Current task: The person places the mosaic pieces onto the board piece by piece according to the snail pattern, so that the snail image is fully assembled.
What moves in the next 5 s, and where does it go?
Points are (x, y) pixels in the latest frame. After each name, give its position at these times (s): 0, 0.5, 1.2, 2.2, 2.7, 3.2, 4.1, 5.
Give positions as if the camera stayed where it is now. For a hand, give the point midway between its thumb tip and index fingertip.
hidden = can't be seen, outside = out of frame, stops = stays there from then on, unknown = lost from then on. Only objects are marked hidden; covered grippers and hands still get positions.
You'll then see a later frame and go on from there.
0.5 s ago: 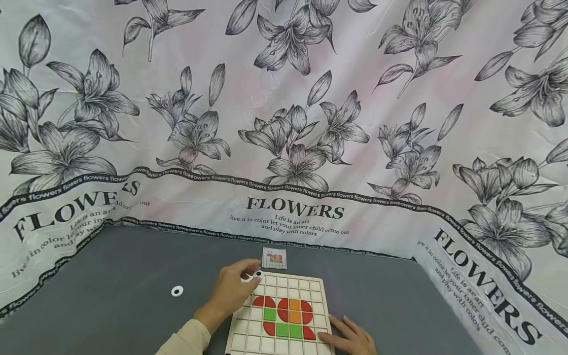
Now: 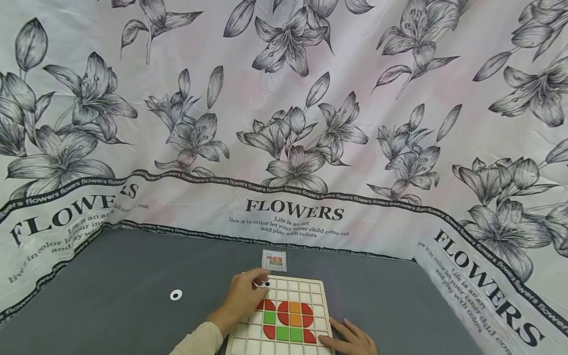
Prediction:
left hand: (274, 278) (277, 286) (273, 284) (267, 277) (228, 263) (187, 272) (182, 288) (193, 292)

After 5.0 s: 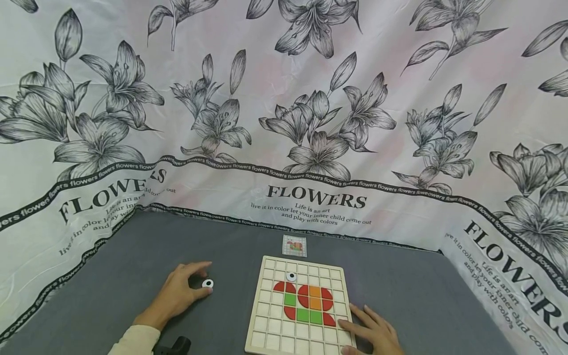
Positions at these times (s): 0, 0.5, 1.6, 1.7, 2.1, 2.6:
round white eye piece with black pupil: (208, 284) (213, 279) (275, 258) (278, 259) (282, 265) (280, 272)
left hand: (218, 274) (222, 269) (285, 253) (288, 254) (292, 259) (290, 266)

